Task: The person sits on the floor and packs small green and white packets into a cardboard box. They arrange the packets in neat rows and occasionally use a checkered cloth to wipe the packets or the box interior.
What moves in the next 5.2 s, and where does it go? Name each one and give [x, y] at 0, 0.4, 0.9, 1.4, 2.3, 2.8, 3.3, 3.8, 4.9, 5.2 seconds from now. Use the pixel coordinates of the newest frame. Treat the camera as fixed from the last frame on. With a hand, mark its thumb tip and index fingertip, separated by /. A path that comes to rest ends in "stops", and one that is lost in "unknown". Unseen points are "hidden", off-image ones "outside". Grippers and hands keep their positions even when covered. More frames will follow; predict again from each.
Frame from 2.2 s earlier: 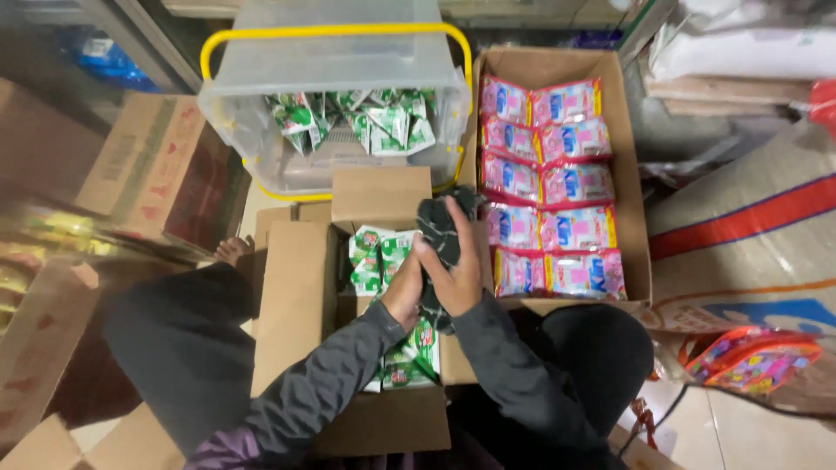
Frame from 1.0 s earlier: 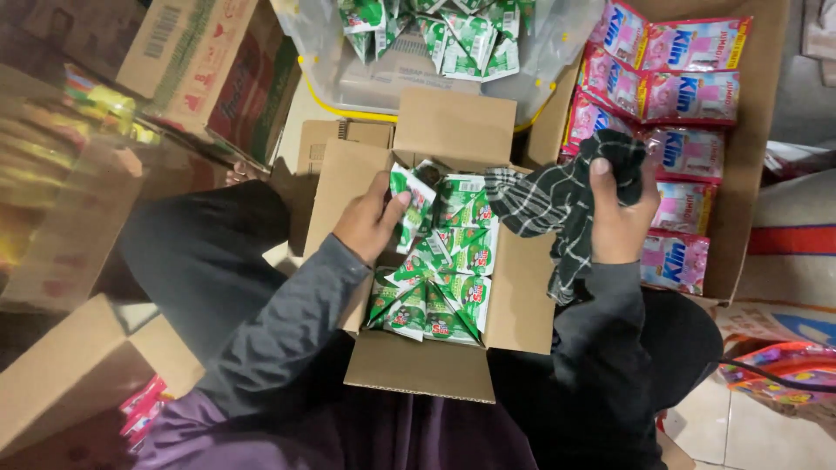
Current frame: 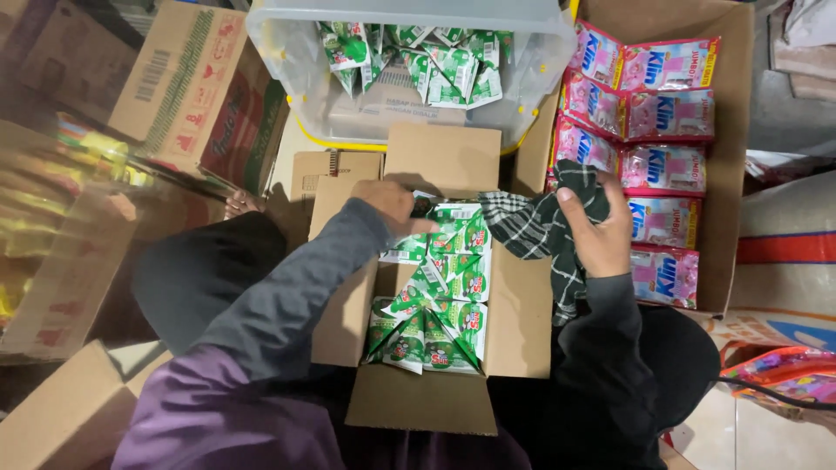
dark checkered cloth: [549, 226] [552, 222] [551, 228] [500, 234] [470, 237] [492, 175] [510, 217] [528, 218] [565, 224] [553, 222]
green and white triangular packet: hidden hidden hidden hidden [347, 68] [396, 142] [466, 249] [493, 244] [463, 237] [458, 236]
left hand: [436, 228]/[401, 214] [405, 229]/[397, 194] [403, 231]/[417, 223] [366, 133]/[374, 118] [352, 65]/[330, 45] [471, 229]/[470, 172] [469, 227]/[476, 201] [515, 281]/[505, 213] [452, 263]/[463, 222] [444, 263]/[452, 240]
right hand: [563, 192]/[582, 177] [569, 191]/[589, 175] [565, 196]/[584, 179] [516, 189]/[546, 186] [486, 215]/[481, 196] [464, 210]/[464, 169] [487, 234]/[542, 166] [505, 190]/[528, 182] [591, 171]/[607, 165] [559, 182]/[577, 162]

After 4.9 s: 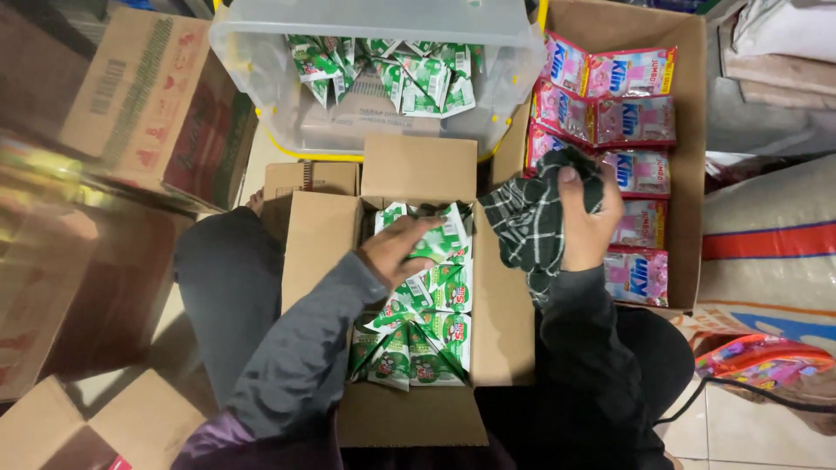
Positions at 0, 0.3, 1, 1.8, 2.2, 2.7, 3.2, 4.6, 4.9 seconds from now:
dark checkered cloth: [538, 219] [527, 218] [458, 211] [453, 219] [491, 196] [548, 223] [523, 238] [589, 226] [589, 226]
green and white triangular packet: [441, 238] [438, 238] hidden hidden hidden hidden hidden [430, 253] [436, 237]
green and white triangular packet: hidden hidden hidden [369, 88] [407, 129] [493, 222] [473, 218] [397, 231] [394, 230]
left hand: [432, 264]/[441, 223] [425, 265]/[431, 242] [389, 107]/[391, 102] [365, 101]/[361, 103] [454, 233]/[459, 183] [479, 265]/[472, 197] [486, 268]/[467, 224] [418, 254]/[398, 221] [413, 254]/[398, 224]
right hand: [560, 168]/[574, 162] [530, 179]/[547, 160] [425, 222]/[432, 192] [438, 209]/[444, 180] [461, 205]/[481, 154] [574, 150]/[594, 144] [494, 200]/[527, 182] [431, 274]/[428, 236] [446, 253]/[439, 224]

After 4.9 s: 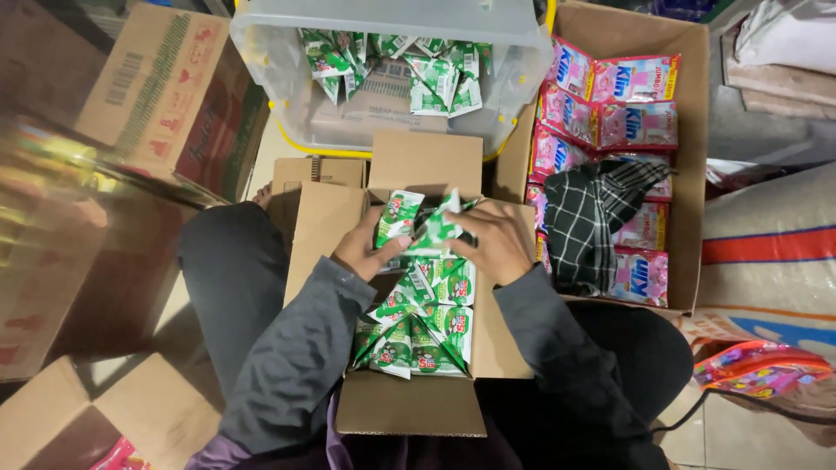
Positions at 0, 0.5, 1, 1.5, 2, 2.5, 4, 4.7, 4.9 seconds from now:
green and white triangular packet: [439, 227] [446, 221] [433, 236] [439, 242] [443, 224] [445, 247] [456, 242] hidden hidden
green and white triangular packet: [397, 219] [412, 228] [382, 209] [390, 230] [395, 237] [411, 225] [429, 258] [420, 235] [435, 257]
left hand: [415, 243]/[401, 213] [418, 259]/[407, 213] [384, 219]/[387, 197] [398, 244]/[398, 220] [406, 255]/[404, 221] [409, 241]/[416, 216] [405, 277]/[426, 234] [416, 264]/[407, 213] [428, 284]/[429, 237]
right hand: [447, 243]/[441, 214] [441, 236]/[454, 220] [458, 225]/[454, 224] [455, 247]/[458, 231] [450, 242]/[451, 225] [449, 227]/[451, 207] [473, 248]/[458, 228] [462, 246]/[468, 243] [460, 249]/[464, 243]

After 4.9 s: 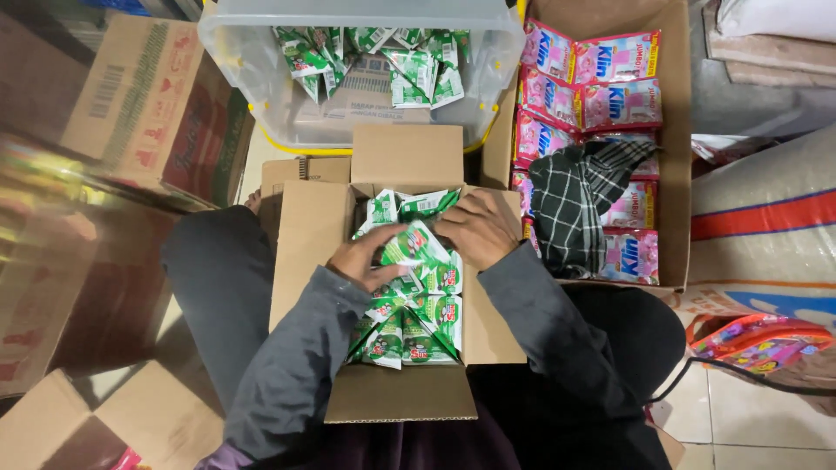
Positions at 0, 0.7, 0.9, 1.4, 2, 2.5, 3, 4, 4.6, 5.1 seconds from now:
dark checkered cloth: [577, 200] [577, 200] [577, 200] [577, 200] [559, 201] [583, 164] [478, 147] [497, 177] [480, 193] [469, 216]
green and white triangular packet: [414, 247] [397, 256] [408, 266] [405, 264] [394, 270] [394, 270] hidden hidden hidden hidden
green and white triangular packet: hidden hidden hidden hidden hidden [391, 120] [399, 123] [429, 136] [457, 163] [443, 171]
left hand: [408, 274]/[406, 228] [411, 271]/[402, 245] [418, 283]/[407, 253] [396, 273]/[396, 254] [391, 113]/[392, 111] [381, 90]/[376, 97] [479, 131]/[479, 135] [400, 124]/[423, 120] [452, 170]/[454, 160] [447, 163]/[458, 164]
right hand: [439, 238]/[442, 231] [454, 262]/[446, 263] [451, 278]/[458, 270] [428, 265]/[427, 257] [564, 201]/[572, 167] [583, 162]/[617, 128] [469, 159]/[493, 112] [535, 139]/[562, 116] [488, 163]/[516, 146] [469, 187]/[480, 136]

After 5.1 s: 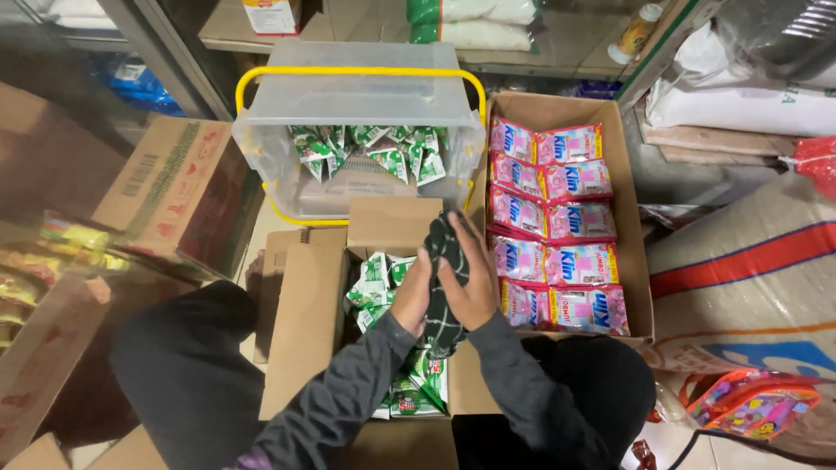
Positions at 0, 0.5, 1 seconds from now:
dark checkered cloth: [444, 281] [468, 260] [494, 261]
green and white triangular packet: [426, 244] [415, 251] [397, 286]
left hand: [427, 237]/[439, 238] [396, 241]/[410, 233] [400, 295]/[400, 281]
right hand: [445, 257]/[451, 215] [472, 234]/[501, 218] [503, 226]/[525, 212]

